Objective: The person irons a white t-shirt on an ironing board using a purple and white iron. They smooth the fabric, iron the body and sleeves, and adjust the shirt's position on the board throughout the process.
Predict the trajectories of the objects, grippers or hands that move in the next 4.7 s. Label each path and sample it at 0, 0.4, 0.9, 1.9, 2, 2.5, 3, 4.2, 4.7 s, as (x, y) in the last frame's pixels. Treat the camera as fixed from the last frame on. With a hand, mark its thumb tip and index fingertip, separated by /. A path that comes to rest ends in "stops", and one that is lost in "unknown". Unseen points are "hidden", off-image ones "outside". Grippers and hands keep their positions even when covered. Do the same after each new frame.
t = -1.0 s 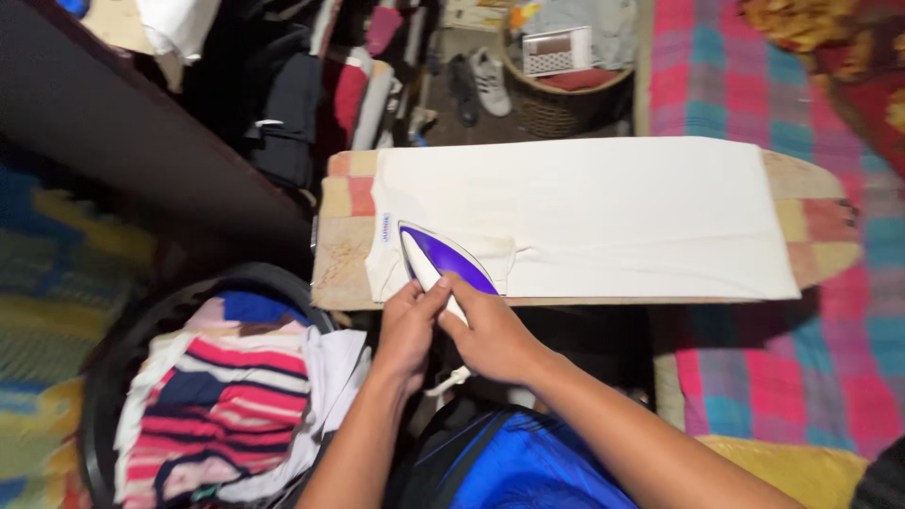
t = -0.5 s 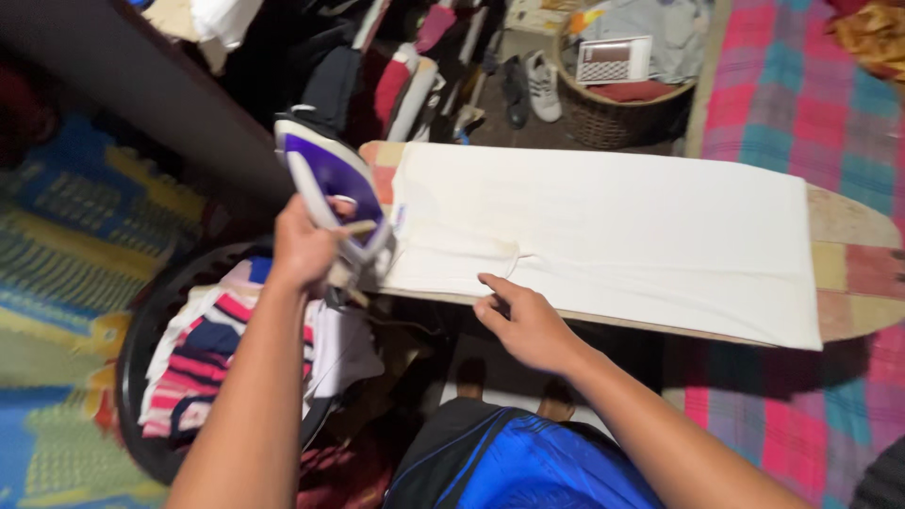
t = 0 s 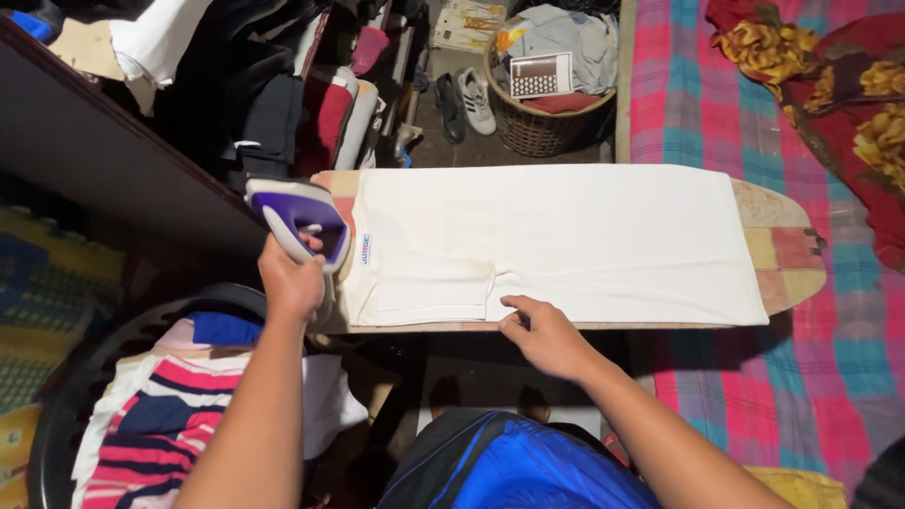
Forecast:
purple and white iron: (301, 222) (301, 233) (318, 230) stops
white t-shirt: (554, 245) (554, 245) (554, 245) (554, 245) (554, 245) (554, 245) (557, 248) (529, 227) (530, 228)
left hand: (322, 259)/(308, 241) (331, 272)/(318, 257) (367, 335)/(356, 318) (559, 257)/(558, 256) (561, 261)/(560, 259) (547, 255)/(546, 255) (408, 190)/(411, 197) (348, 176)/(353, 169) (335, 195)/(333, 183)
right hand: (502, 324)/(503, 302) (489, 334)/(494, 313) (562, 343)/(567, 323) (621, 191)/(616, 191) (610, 194)/(608, 193) (618, 215)/(620, 235) (641, 198)/(650, 197) (665, 171)/(671, 171) (678, 169)/(685, 168)

